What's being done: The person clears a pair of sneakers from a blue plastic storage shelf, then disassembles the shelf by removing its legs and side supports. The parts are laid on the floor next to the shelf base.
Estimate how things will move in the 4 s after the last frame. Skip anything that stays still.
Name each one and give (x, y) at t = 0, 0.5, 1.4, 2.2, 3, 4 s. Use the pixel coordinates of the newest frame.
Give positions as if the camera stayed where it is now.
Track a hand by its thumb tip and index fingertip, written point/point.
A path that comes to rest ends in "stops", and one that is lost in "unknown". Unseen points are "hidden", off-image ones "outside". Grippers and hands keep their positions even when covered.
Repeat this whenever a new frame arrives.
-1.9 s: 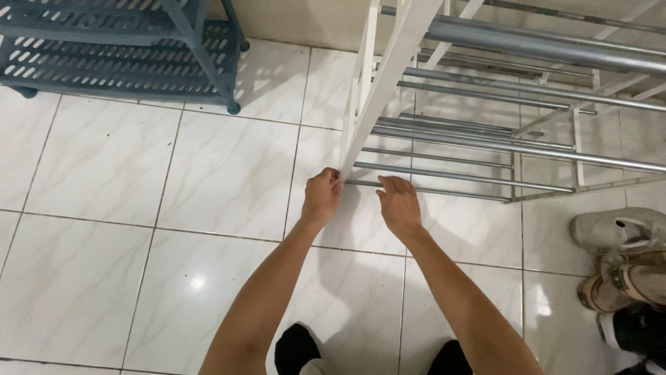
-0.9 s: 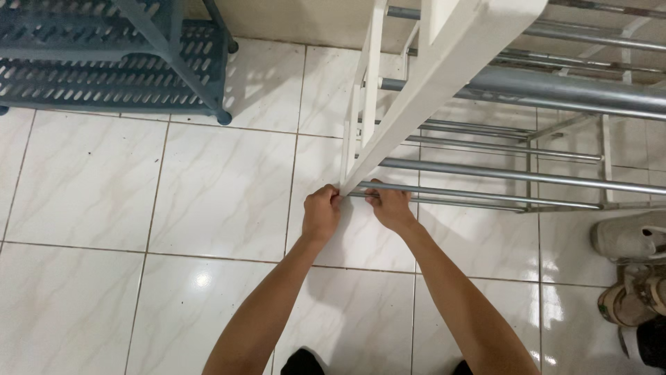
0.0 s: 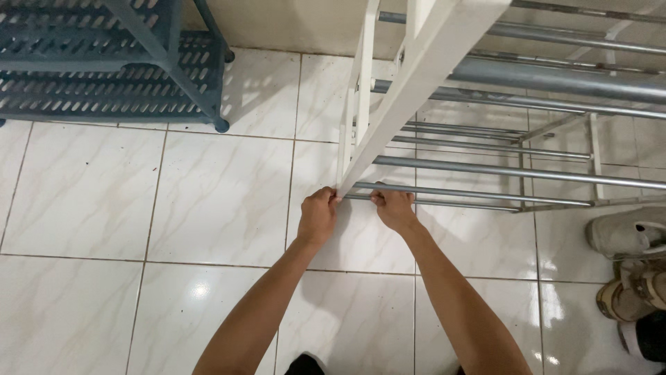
white shoe rack with metal rods: (494, 117) (530, 107) (530, 107) (524, 115) (505, 135) (556, 119)
left hand: (338, 195)/(337, 195) (403, 221)/(392, 221) (496, 227)/(493, 225) (467, 217)/(470, 205) (484, 216)/(483, 211) (531, 230)/(532, 219)
right hand: (375, 198)/(373, 199) (413, 226)/(406, 209) (537, 238)/(539, 225) (536, 216)/(538, 212) (524, 218)/(522, 219) (553, 214)/(560, 196)

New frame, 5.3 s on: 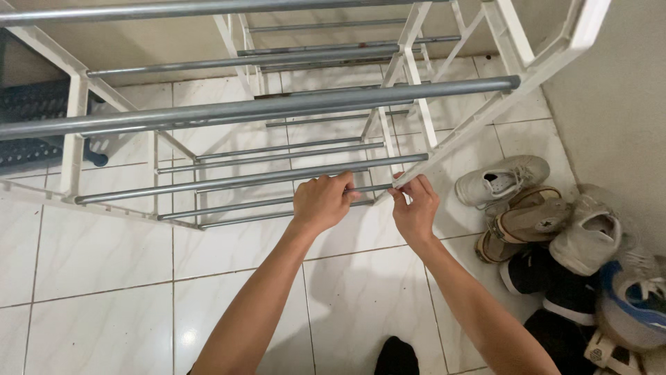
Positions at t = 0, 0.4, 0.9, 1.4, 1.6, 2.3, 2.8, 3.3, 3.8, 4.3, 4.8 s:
white shoe rack with metal rods: (265, 130) (265, 115) (268, 119) (268, 126) (265, 127) (227, 151) (225, 140) (228, 133) (287, 121) (268, 103) (347, 94)
left hand: (359, 194)/(346, 192) (371, 198)/(372, 191) (374, 171)/(360, 160) (384, 171)/(355, 172) (380, 173)/(357, 168) (380, 136)/(380, 129) (370, 126)/(352, 122) (382, 124)/(363, 127) (310, 191)/(308, 134) (235, 176)/(236, 111) (288, 173)/(294, 111)
right hand: (392, 186)/(396, 176) (403, 174)/(427, 148) (435, 156)/(444, 146) (439, 162)/(443, 155) (433, 164)/(438, 159) (489, 86)/(524, 64) (527, 97)/(514, 75) (512, 96)/(516, 68) (342, 188)/(340, 127) (360, 159)/(324, 110) (407, 154)/(376, 100)

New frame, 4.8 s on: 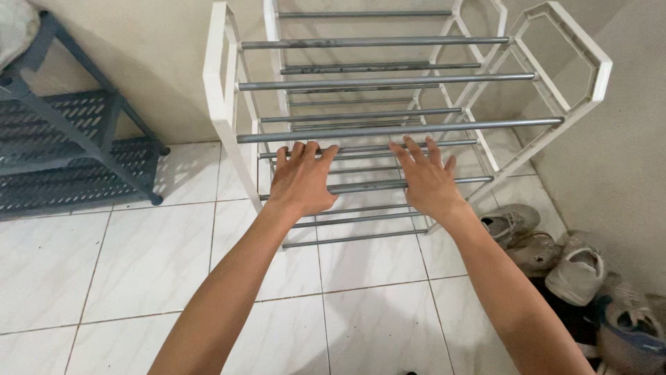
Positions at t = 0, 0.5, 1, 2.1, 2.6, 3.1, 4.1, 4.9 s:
white shoe rack with metal rods: (380, 130) (412, 126) (413, 122) (296, 184) stops
pale blue sneaker: hidden hidden hidden outside outside outside (46, 207) (337, 273)
pale blue sneaker: (15, 29) (15, 29) (15, 29) (15, 29) (15, 29) (59, 59) (225, 210) (388, 270)
left hand: (326, 196)/(333, 149) (355, 192)/(355, 145) (352, 182)/(355, 140) (128, 210)/(126, 209) outside outside (165, 229)/(149, 189) (341, 286)/(338, 230)
right hand: (419, 185)/(394, 144) (440, 180)/(415, 139) (422, 184)/(414, 134) (149, 198)/(131, 156) (27, 133)/(17, 56) (44, 134)/(38, 76) (251, 280)/(241, 235) (406, 325)/(404, 275)

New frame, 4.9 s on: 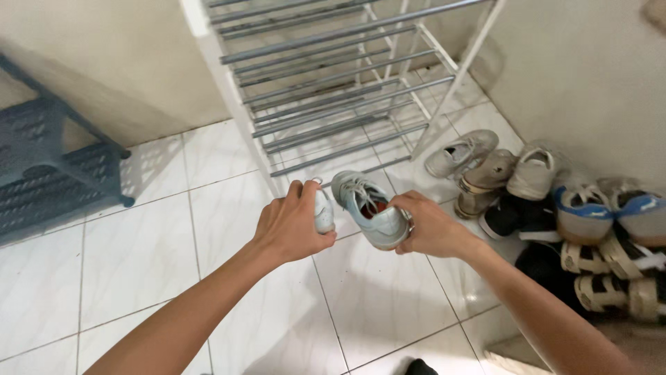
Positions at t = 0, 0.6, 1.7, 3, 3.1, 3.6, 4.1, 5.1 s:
blue plastic shelf: (42, 156) (42, 156) (42, 156) (42, 156) (42, 156) outside outside (9, 172)
pale blue sneaker: (321, 208) (527, 143) (568, 128) hidden hidden hidden hidden hidden
pale blue sneaker: (369, 208) (587, 146) (630, 161) hidden hidden hidden hidden hidden
left hand: (329, 235)/(313, 185) (503, 194)/(497, 153) (529, 180)/(546, 152) (208, 188)/(213, 180) (166, 175)/(166, 165) (10, 178)/outside (6, 175)/outside (75, 181)/(29, 153)
right hand: (398, 253)/(386, 210) (547, 203)/(572, 171) (560, 182)/(593, 162) (222, 175)/(215, 154) (190, 162)/(193, 138) (69, 124)/(104, 119) (107, 113)/(106, 110) (222, 92)/(249, 88)

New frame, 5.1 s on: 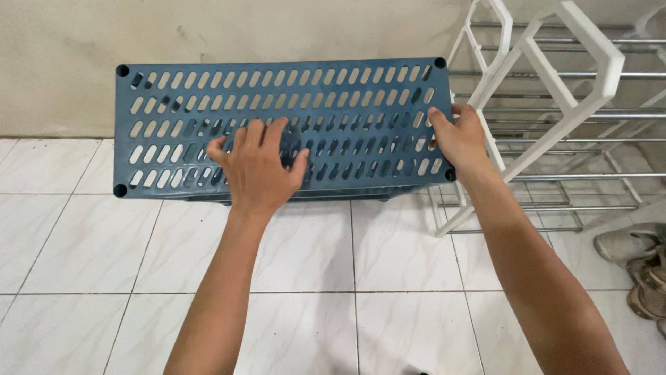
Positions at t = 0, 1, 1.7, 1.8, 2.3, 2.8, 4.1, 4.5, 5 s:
blue plastic shelf: (286, 135) (308, 177) (311, 195) (318, 189) (321, 174) (321, 173) (314, 179) stops
left hand: (303, 153)/(284, 123) (315, 121)/(288, 118) (311, 191)/(282, 206) (316, 203)/(287, 217) (318, 222)/(297, 232) (324, 220)/(308, 230) (430, 256)/(413, 247) (432, 261)/(414, 245) (433, 263)/(411, 251)
right hand: (430, 112)/(444, 113) (484, 136)/(462, 144) (450, 185)/(437, 177) (451, 191)/(438, 179) (428, 208)/(426, 198) (421, 203)/(422, 203) (419, 201)/(420, 219) (411, 200)/(419, 214) (423, 190)/(421, 211)

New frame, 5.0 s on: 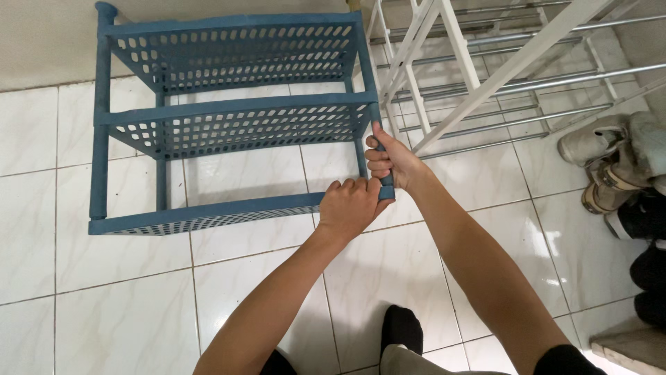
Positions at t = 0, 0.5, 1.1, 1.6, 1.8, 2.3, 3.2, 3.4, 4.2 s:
blue plastic shelf: (239, 123) (237, 119) (245, 124) (227, 131) (226, 134) (226, 134) (248, 127) (242, 122) (245, 120)
left hand: (390, 203)/(366, 194) (387, 205)/(366, 195) (387, 204)/(365, 189) (361, 219)/(344, 201) (339, 207)/(329, 191) (164, 194)/(154, 183) (131, 212)/(124, 228) (127, 213)/(122, 235) (127, 211)/(140, 231)
right hand: (375, 121)/(374, 146) (369, 126)/(373, 144) (366, 131)/(370, 148) (361, 148)/(372, 124) (336, 155)/(338, 133) (182, 186)/(183, 177) (101, 166)/(120, 168) (93, 153)/(113, 167) (91, 154)/(107, 163)

